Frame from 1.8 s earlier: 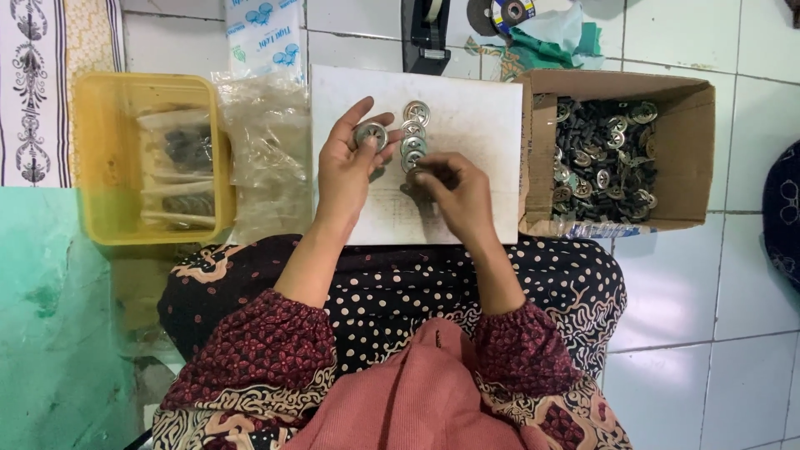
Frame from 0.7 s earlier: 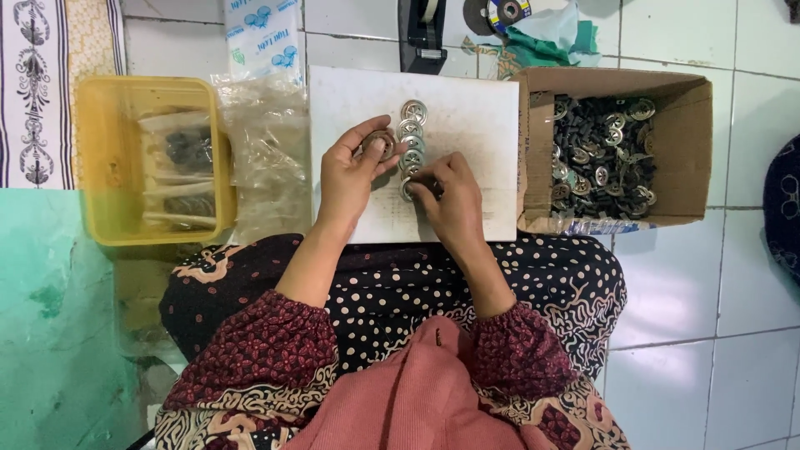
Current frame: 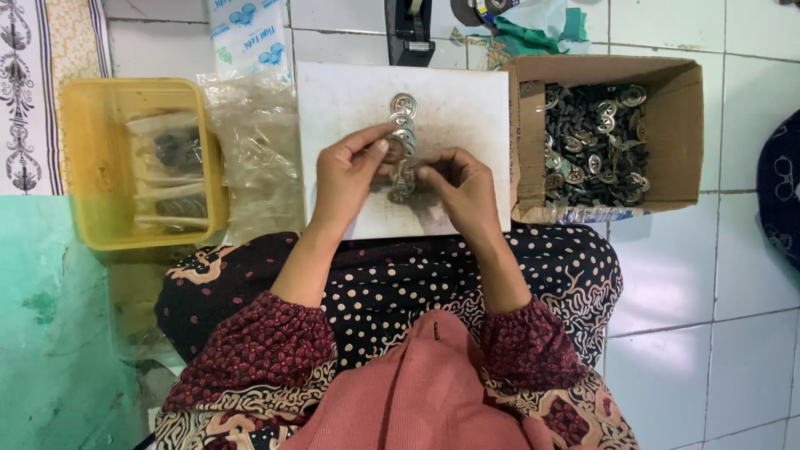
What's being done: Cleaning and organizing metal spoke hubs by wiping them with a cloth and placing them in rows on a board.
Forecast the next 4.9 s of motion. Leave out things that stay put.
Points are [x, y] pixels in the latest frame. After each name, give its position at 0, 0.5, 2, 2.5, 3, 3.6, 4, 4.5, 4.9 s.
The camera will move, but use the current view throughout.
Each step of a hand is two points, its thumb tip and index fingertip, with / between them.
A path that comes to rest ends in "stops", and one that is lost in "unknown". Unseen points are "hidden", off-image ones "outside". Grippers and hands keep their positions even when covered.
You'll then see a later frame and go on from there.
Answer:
rusty metal spoke hub: [392, 150] [384, 166] [402, 201] stops
silver metal spoke hub: hidden hidden hidden hidden hidden [633, 131] [631, 130] [622, 129] [612, 130]
copper-tinted metal spoke hub: hidden hidden hidden [592, 138] [578, 134] [567, 127] [577, 127] [599, 123] [556, 169]
left hand: [386, 145]/[391, 127] [381, 162]/[383, 143] [556, 173]/[579, 170] [598, 133]/[593, 132] [574, 119]/[576, 121] [571, 128]/[572, 111] [578, 133]/[584, 111] [594, 126]/[607, 110] [554, 167]/[565, 144]
right hand: [415, 172]/[420, 162] [408, 190]/[412, 179] [597, 178]/[608, 146] [599, 144]/[601, 140] [620, 131]/[615, 130] [618, 134]/[623, 123] [621, 132]/[621, 123] [617, 136]/[621, 121] [604, 135]/[608, 121]

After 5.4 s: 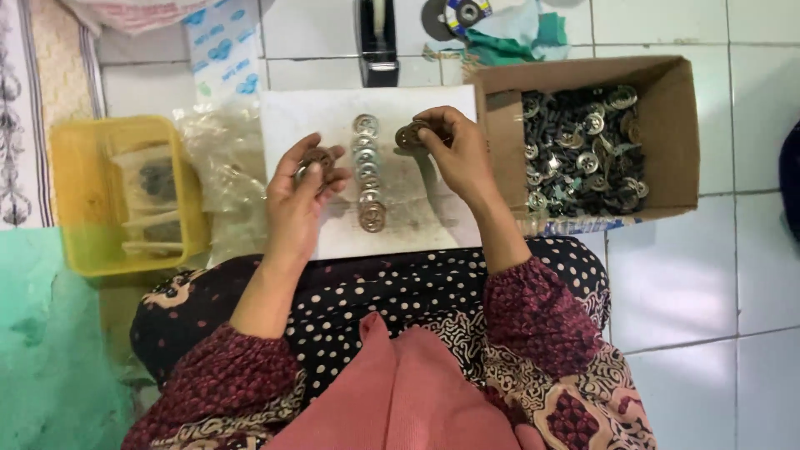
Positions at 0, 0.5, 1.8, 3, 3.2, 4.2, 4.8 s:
silver metal spoke hub: [409, 136] [387, 126] stops
silver metal spoke hub: [420, 131] [412, 121] [388, 145] stops
copper-tinted metal spoke hub: [318, 162] [317, 151] [325, 148] [388, 154] stops
silver metal spoke hub: hidden hidden hidden [326, 163] [335, 162] [388, 170] [390, 169]
silver metal spoke hub: hidden hidden hidden hidden hidden [322, 164] [395, 171]
left hand: [317, 169]/[316, 140] [305, 157]/[306, 127] [314, 153]/[316, 125] [312, 153]/[321, 129] [323, 157]/[327, 125] [311, 154]/[318, 123] [364, 190]/[335, 130]
right hand: [423, 132]/[421, 116] [410, 116]/[405, 104] [391, 142]/[388, 123] [389, 151]/[392, 139] [383, 147]/[387, 137] [386, 170]/[398, 158] [396, 175]/[400, 160]

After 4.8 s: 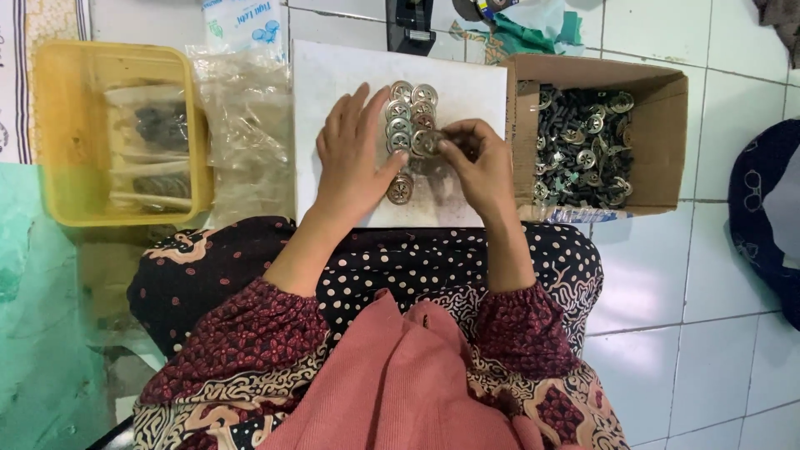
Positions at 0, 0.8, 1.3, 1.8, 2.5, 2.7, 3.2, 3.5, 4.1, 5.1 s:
silver metal spoke hub: [431, 144] [422, 159] stops
silver metal spoke hub: hidden hidden hidden hidden [610, 145] [597, 148] [609, 146] [624, 142] [426, 171] [424, 183]
tarnished metal spoke hub: hidden hidden hidden hidden hidden hidden [614, 142] [578, 182] [392, 158] hidden
left hand: [406, 158]/[389, 91] [445, 184]/[429, 116] [578, 189]/[598, 154] [556, 179]/[572, 151] [586, 154]/[589, 139] [597, 150]/[598, 137] [607, 145]/[605, 145] [598, 183]/[594, 180] [381, 157]/[378, 156] [397, 193]/[394, 170]
right hand: [438, 147]/[444, 132] [461, 149]/[462, 140] [597, 142]/[611, 132] [588, 110]/[621, 89] [612, 149]/[613, 154] [603, 155]/[605, 152] [613, 145]/[616, 137] [636, 143]/[639, 134] [431, 168]/[440, 157] [436, 178]/[441, 168]

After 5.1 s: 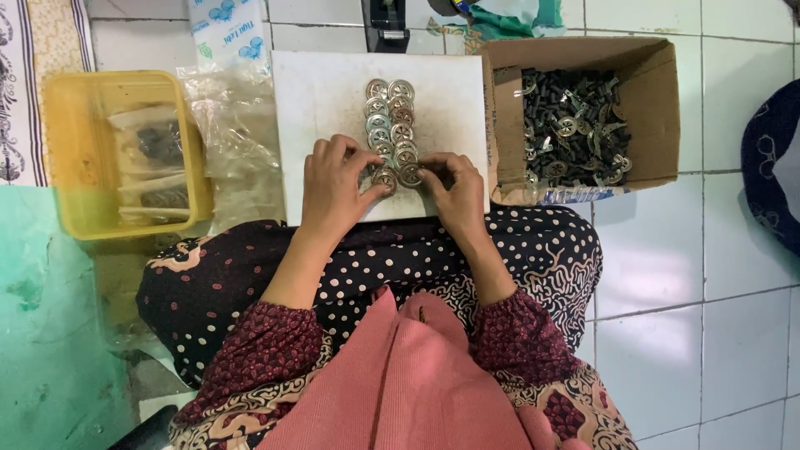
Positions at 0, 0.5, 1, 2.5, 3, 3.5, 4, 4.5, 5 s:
tarnished metal spoke hub: hidden hidden hidden hidden hidden [592, 111] [557, 146] [410, 230] [399, 212]
left hand: [382, 187]/[376, 164] [385, 188]/[379, 167] [394, 185]/[388, 165] [553, 159]/[554, 143] [555, 158]/[554, 142] [568, 147]/[573, 116] [560, 156]/[566, 130] [422, 246]/[420, 207] [412, 223]/[408, 191]
right hand: [420, 169]/[424, 159] [412, 170]/[414, 163] [410, 179]/[416, 160] [553, 127]/[566, 124] [545, 127]/[556, 129] [601, 114]/[599, 107] [565, 149]/[568, 136] [418, 225]/[414, 213] [405, 216]/[407, 193]

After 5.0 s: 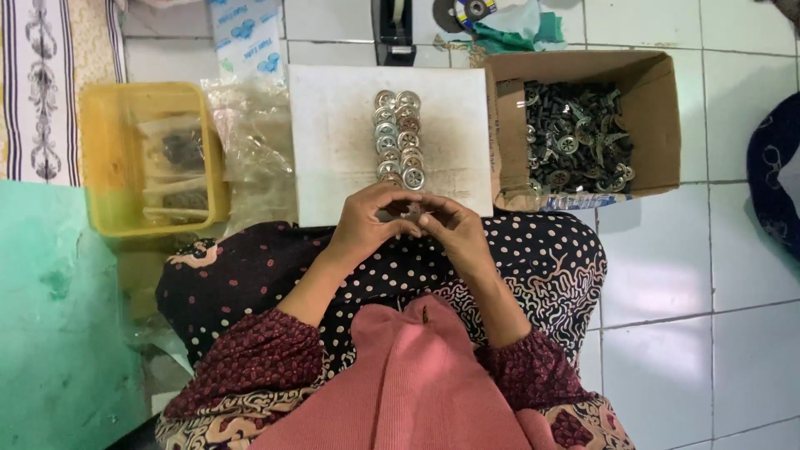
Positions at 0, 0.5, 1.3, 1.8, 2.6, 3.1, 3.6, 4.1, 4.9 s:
tarnished metal spoke hub: [411, 212] [413, 208] [419, 190] [412, 182] [416, 194] [415, 188] [416, 187] [416, 183] [414, 173]
left hand: [424, 223]/[421, 192] [423, 222]/[424, 190] [388, 171]/[367, 142] [405, 192]/[401, 166] [392, 197]/[393, 180] [394, 199]/[394, 181] [395, 199]/[395, 174] [401, 198]/[401, 173] [230, 171]/[215, 148]
right hand: [417, 217]/[419, 196] [417, 211]/[418, 189] [413, 201]/[417, 177] [416, 195]/[420, 176] [422, 193]/[427, 181] [414, 198]/[423, 175] [415, 198]/[427, 171] [416, 195]/[432, 165] [373, 165]/[373, 134]

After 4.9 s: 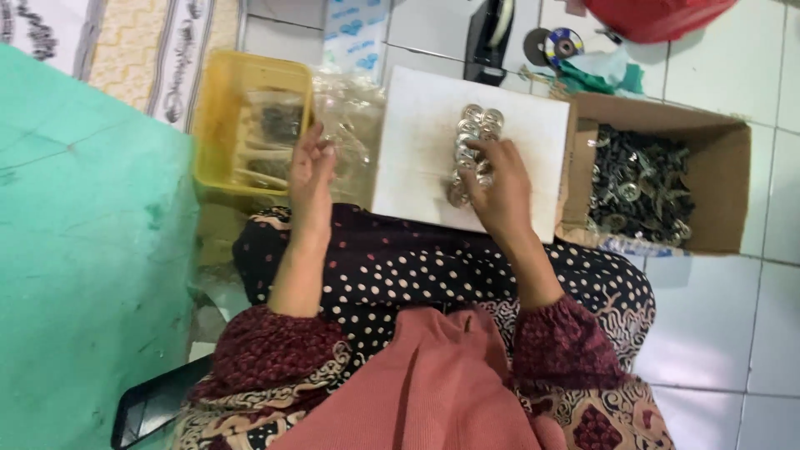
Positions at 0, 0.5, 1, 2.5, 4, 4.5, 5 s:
small clear plastic bag: hidden [342, 109] [340, 119] [365, 202] [437, 203] [425, 204] [486, 223]
left hand: [336, 149]/[325, 126] [299, 126]/[287, 107] [350, 137]/[296, 97] [396, 230]/[395, 215] [454, 249]/[465, 227] [424, 224]/[430, 236] [484, 251]/[488, 260]
right hand: [457, 170]/[465, 142] [375, 122]/[368, 107] [382, 92]/[368, 75] [398, 254]/[407, 229] [432, 231]/[435, 233] [490, 201]/[503, 177] [494, 205]/[509, 188]

